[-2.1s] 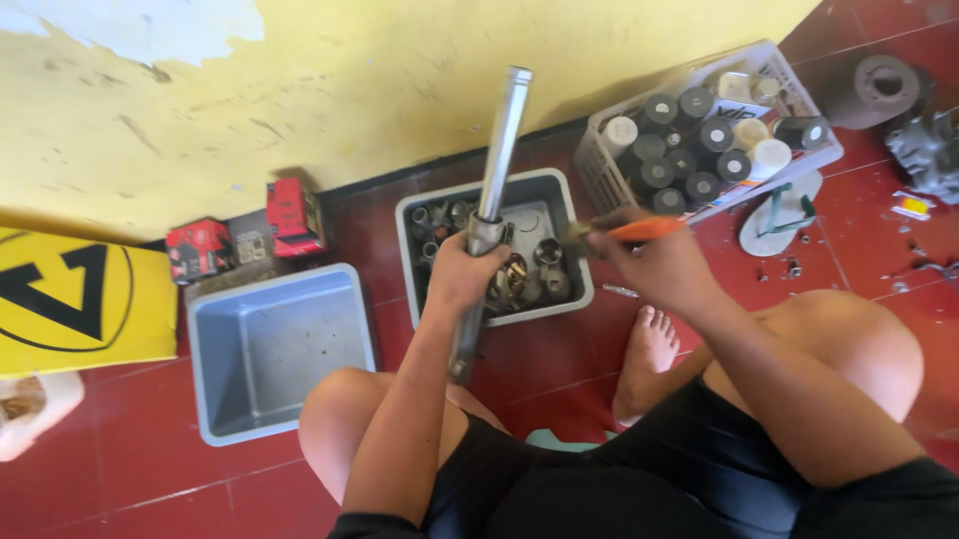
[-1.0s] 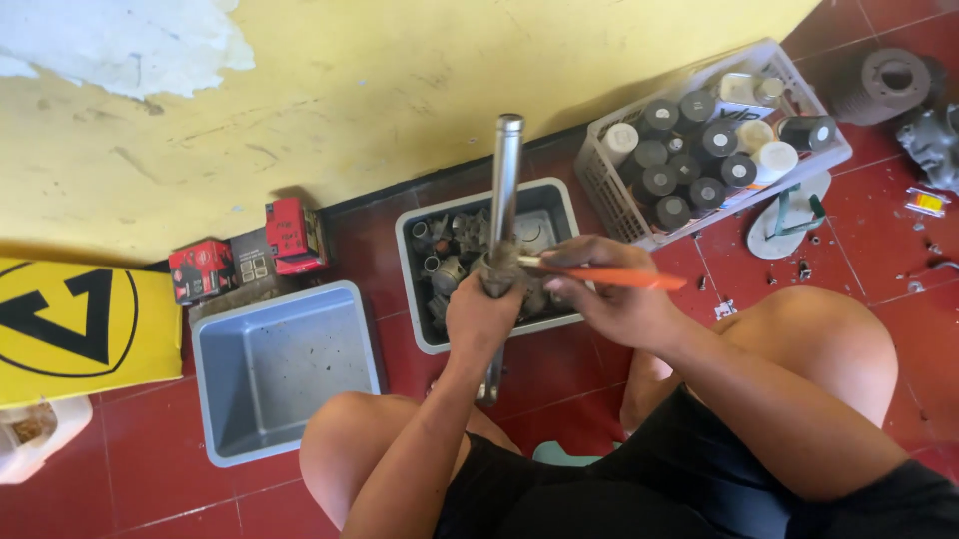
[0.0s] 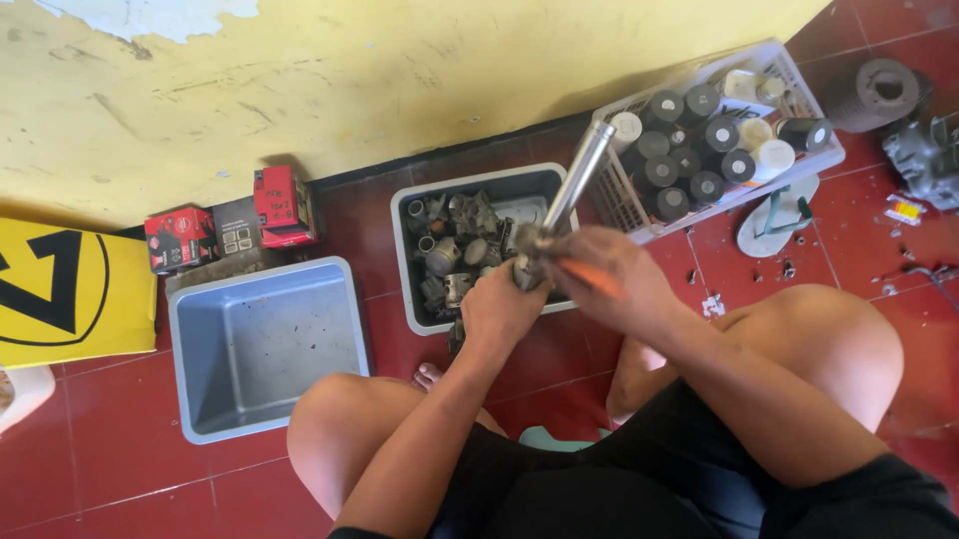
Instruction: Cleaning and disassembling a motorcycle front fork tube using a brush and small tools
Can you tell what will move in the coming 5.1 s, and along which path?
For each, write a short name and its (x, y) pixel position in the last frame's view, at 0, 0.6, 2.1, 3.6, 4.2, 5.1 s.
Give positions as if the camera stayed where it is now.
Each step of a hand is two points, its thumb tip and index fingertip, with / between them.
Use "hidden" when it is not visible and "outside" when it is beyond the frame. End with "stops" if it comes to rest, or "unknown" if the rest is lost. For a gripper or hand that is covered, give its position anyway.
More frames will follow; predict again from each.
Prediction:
metal motorcycle fork tube: (529, 266) (517, 262) (492, 314) (242, 274) (316, 240) (475, 253)
orange-handled brush: (569, 265) (582, 260) (565, 305) (562, 336) stops
black rubber seal ring: hidden hidden hidden hidden (493, 290) (646, 206)
left hand: (551, 283)/(525, 281) (543, 272)/(525, 283) (511, 280)/(504, 282) (270, 241)/(274, 256) (340, 213)/(341, 229) (505, 255)/(489, 259)
right hand: (551, 266)/(556, 263) (564, 262)/(568, 260) (580, 331)/(589, 324) (530, 264)/(532, 251) (491, 304)/(493, 279) (654, 261)/(636, 183)

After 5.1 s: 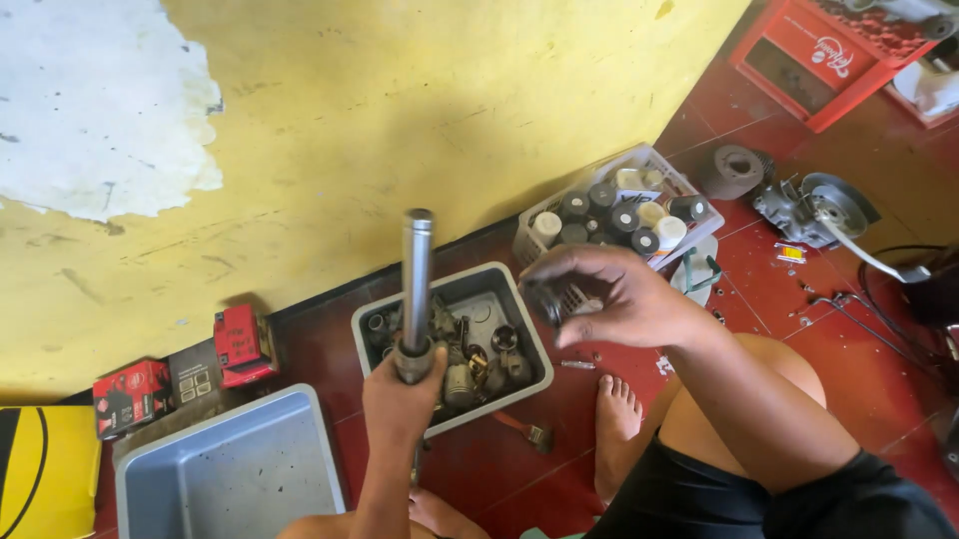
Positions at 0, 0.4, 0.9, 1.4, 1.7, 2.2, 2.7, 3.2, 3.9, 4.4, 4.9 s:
metal motorcycle fork tube: (414, 359) (442, 368) (448, 373) (456, 384) (460, 384) (464, 391) (478, 397) (491, 407) (469, 392) (452, 328) (454, 336)
black rubber seal ring: (542, 302) (599, 265) (600, 280) (587, 300) (583, 313) (550, 342) (489, 387) (497, 399) (469, 377) (449, 310) (449, 320)
left hand: (442, 357)/(428, 363) (455, 376)/(435, 365) (466, 389)/(448, 373) (468, 407)/(455, 375) (469, 407)/(458, 379) (473, 413)/(461, 382) (480, 420)/(474, 386) (485, 432)/(479, 392) (482, 412)/(473, 388) (496, 324)/(483, 335) (496, 340)/(487, 352)
right hand: (558, 346)/(531, 285) (603, 300)/(598, 246) (611, 314)/(599, 264) (598, 332)/(581, 283) (595, 341)/(577, 293) (561, 368)/(545, 323) (505, 415)/(487, 369) (506, 424)/(495, 382) (493, 410)/(468, 357) (460, 421)/(467, 301) (466, 425)/(458, 318)

